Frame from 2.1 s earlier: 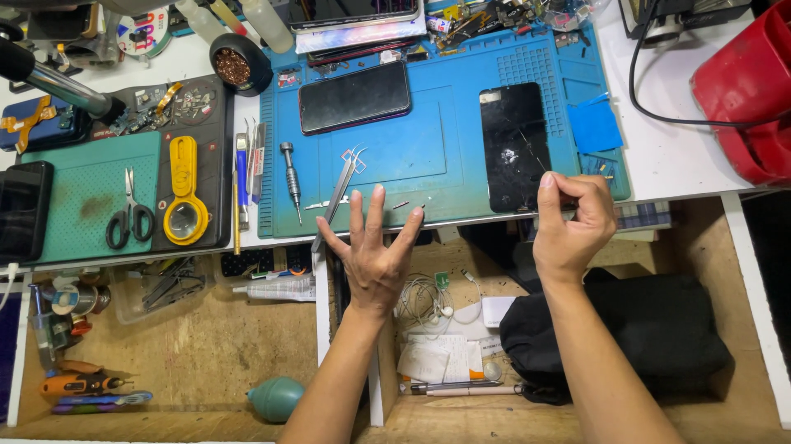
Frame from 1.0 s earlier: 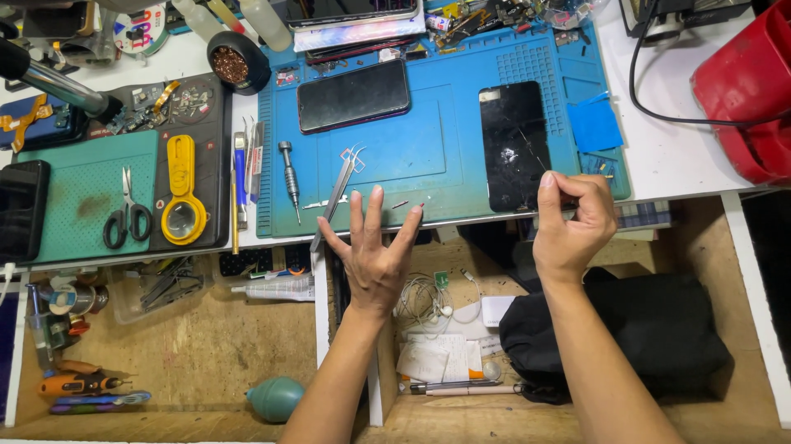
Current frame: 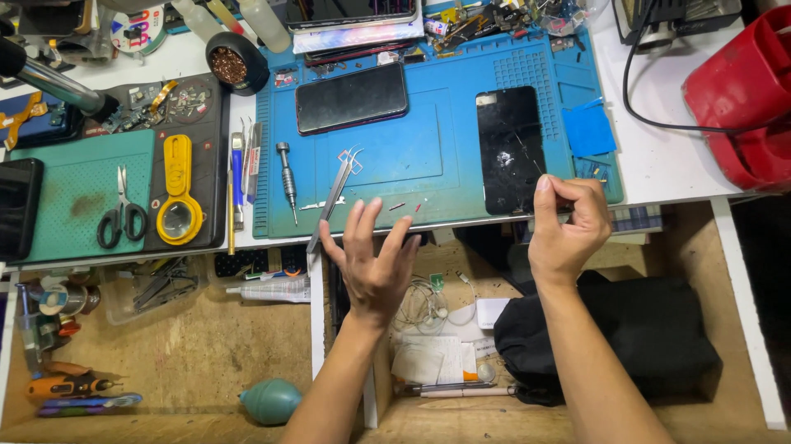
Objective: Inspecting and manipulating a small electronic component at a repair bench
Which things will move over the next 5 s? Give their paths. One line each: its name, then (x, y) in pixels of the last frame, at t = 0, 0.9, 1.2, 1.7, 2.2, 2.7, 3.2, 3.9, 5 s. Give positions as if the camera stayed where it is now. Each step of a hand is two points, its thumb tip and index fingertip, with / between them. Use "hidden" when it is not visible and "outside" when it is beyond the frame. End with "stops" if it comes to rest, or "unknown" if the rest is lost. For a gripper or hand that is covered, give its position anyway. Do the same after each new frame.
left hand: (417, 233)/(411, 218) (449, 253)/(448, 234) (428, 244)/(437, 241) (410, 261)/(430, 262) (425, 258)/(440, 257) (433, 260)/(443, 257) (430, 260)/(442, 258) (433, 262)/(446, 263) unknown
right hand: (545, 176)/(547, 183) (467, 235)/(464, 254) (459, 225)/(464, 256) (430, 226)/(417, 203) (426, 221)/(409, 203) (430, 222)/(413, 205) (423, 219)/(412, 205) (442, 209)/(429, 195) (507, 233)/(504, 224)

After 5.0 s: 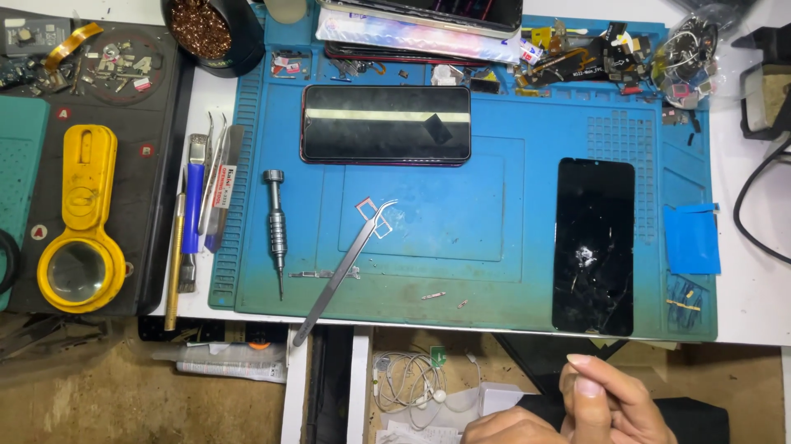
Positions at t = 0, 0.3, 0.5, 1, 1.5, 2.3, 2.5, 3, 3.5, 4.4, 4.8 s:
thin metal needle: hidden hidden hidden hidden hidden outside outside hidden hidden (645, 369) (608, 287)
right hand: (584, 369)/(576, 349) (586, 377)/(575, 356) (587, 380)/(577, 359) (585, 383)/(576, 360) (579, 377)/(570, 361) outside/(565, 423) outside (538, 424)/(530, 415) (530, 418)/(511, 390) (461, 432)/(459, 431) outside

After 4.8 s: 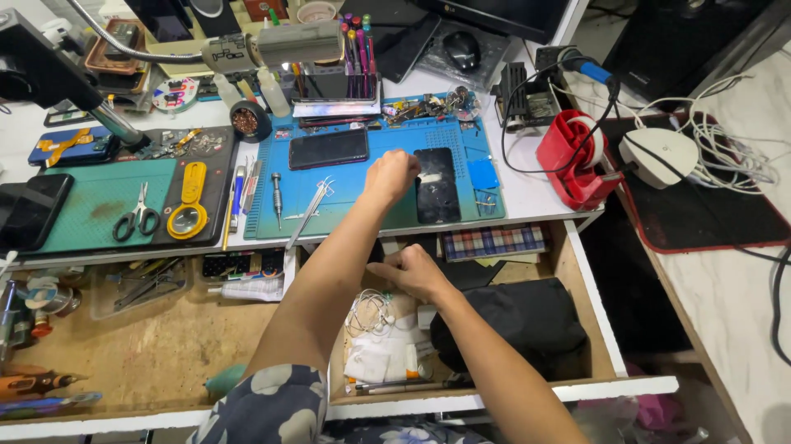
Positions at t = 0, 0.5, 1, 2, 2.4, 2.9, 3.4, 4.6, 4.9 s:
left hand: (414, 175)/(417, 176) (374, 173)/(379, 165) (359, 233)/(358, 222) (367, 224)/(365, 226) (368, 222)/(366, 225) (362, 219)/(365, 226) (367, 227)/(364, 224) (363, 246)/(374, 225) (362, 246)/(374, 224)
right hand: (371, 272)/(382, 285) (374, 263)/(385, 275) (390, 240)/(382, 221) (379, 245)/(375, 216) stops

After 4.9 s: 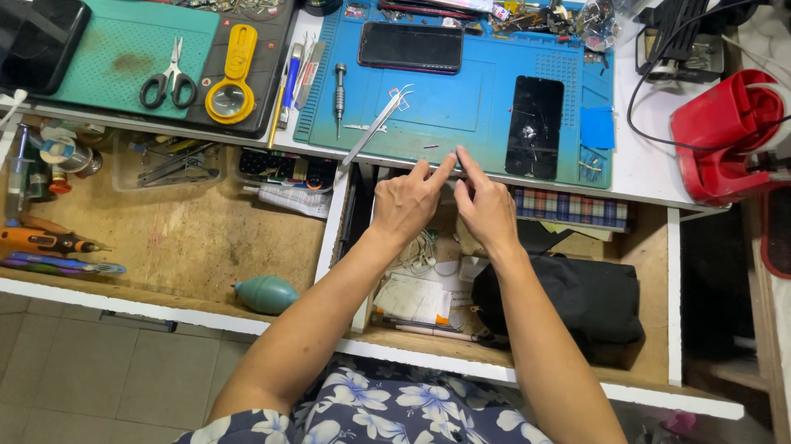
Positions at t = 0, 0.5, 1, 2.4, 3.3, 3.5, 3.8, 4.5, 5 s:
tiny red component: hidden hidden hidden hidden (480, 181) (482, 183) (473, 191) (444, 184) (445, 187)
left hand: (431, 182)/(454, 160) (441, 148)/(446, 145) (448, 150)/(450, 149) (457, 143)/(450, 141) (473, 178)/(472, 175) (475, 177)/(474, 178) (470, 190)/(466, 184) (434, 171)/(438, 183) (431, 177)/(436, 188)
right hand: (459, 188)/(458, 149) (466, 185)/(474, 142) (472, 183)/(481, 140) (482, 177)/(487, 142) (478, 190)/(485, 184) (477, 192)/(484, 188) (474, 201)/(480, 198) (460, 211)/(459, 199) (455, 212)/(458, 204)

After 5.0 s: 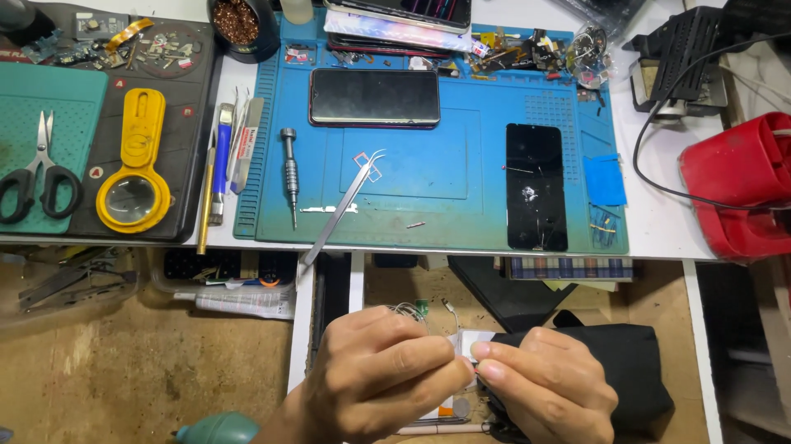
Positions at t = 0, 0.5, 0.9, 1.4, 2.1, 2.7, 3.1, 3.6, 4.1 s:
left hand: (455, 362)/(462, 367) (454, 350)/(461, 352) (452, 347)/(459, 353) (450, 350)/(457, 352) (449, 350)/(458, 354) (450, 350)/(458, 354) (453, 353)/(460, 353) (452, 351)/(460, 352) (453, 354)/(448, 354)
right hand: (481, 366)/(486, 360) (482, 361)/(480, 350) (481, 361)/(478, 351) (480, 358)/(476, 350) (478, 361)/(475, 350) (478, 359)/(474, 349) (479, 360)/(475, 350) (477, 357)/(475, 348) (497, 342)/(465, 363)

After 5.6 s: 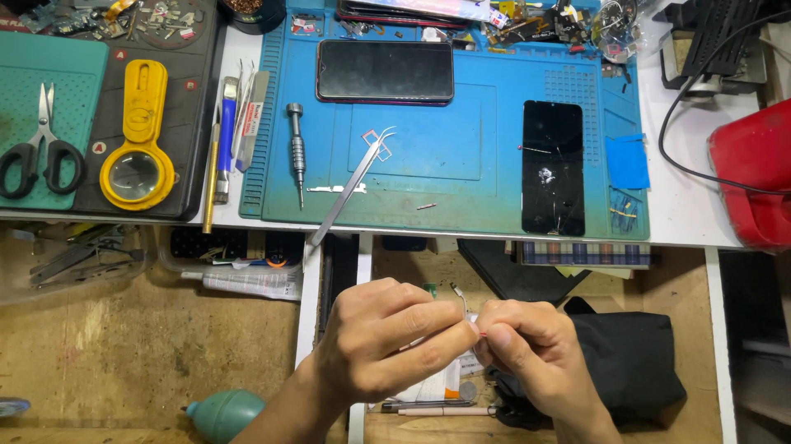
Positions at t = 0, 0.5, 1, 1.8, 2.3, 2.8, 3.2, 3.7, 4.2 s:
left hand: (464, 329)/(470, 329) (459, 333)/(465, 331) (477, 323)/(466, 328) (481, 330)/(469, 327) (470, 327)/(475, 337) (472, 323)/(474, 331) (462, 327)/(474, 333) (475, 320)/(473, 329) (482, 321)/(469, 326)

